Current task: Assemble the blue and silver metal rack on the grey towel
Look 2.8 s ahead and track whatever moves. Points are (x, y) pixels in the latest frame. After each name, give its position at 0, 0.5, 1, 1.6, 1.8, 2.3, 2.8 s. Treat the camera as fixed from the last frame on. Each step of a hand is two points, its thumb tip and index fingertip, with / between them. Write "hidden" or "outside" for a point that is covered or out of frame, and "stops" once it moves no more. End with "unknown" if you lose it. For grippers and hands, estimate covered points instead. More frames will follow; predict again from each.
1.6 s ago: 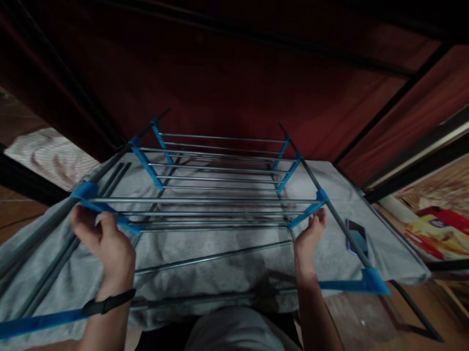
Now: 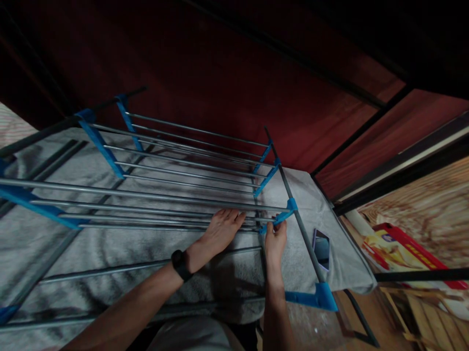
left hand: (236, 222)/(244, 217) (236, 222)/(245, 217) (236, 221)/(245, 218) (235, 221)/(245, 218) (235, 221)/(244, 219) (235, 240)/(247, 236) (227, 232)/(236, 228)
right hand: (271, 223)/(274, 219) (273, 223)/(271, 222) (274, 222)/(271, 222) (273, 222)/(271, 222) (273, 222)/(270, 222) (266, 228)/(268, 223) (258, 233)/(261, 228)

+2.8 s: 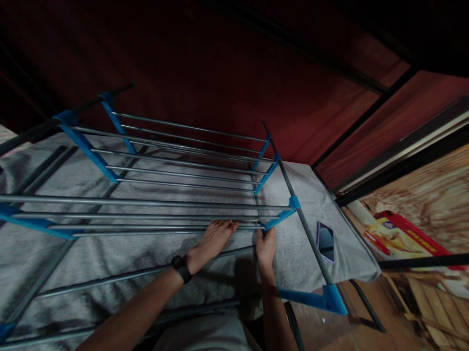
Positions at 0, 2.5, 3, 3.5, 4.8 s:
blue and silver metal rack: (183, 201) (191, 208) (192, 207) (188, 205) (185, 202)
left hand: (230, 231)/(238, 227) (233, 237)/(233, 228) (223, 233)/(218, 234) (221, 241)/(227, 235) (219, 233)/(224, 230)

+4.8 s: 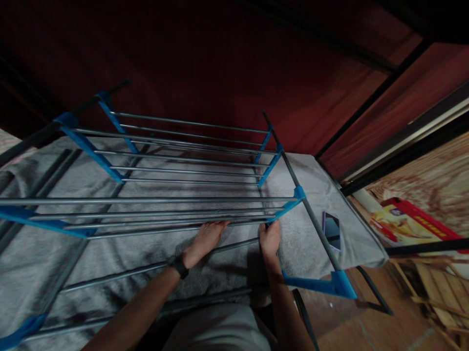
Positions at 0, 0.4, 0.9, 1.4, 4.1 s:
blue and silver metal rack: (189, 198) (193, 207) (196, 200) (195, 200) (184, 199)
left hand: (224, 227)/(229, 224) (219, 231)/(226, 227) (203, 235)/(210, 231) (191, 237)/(200, 230) unknown
right hand: (264, 224)/(269, 219) (262, 226)/(268, 223) (253, 242)/(256, 236) (238, 227)/(237, 227) (239, 228)/(241, 228)

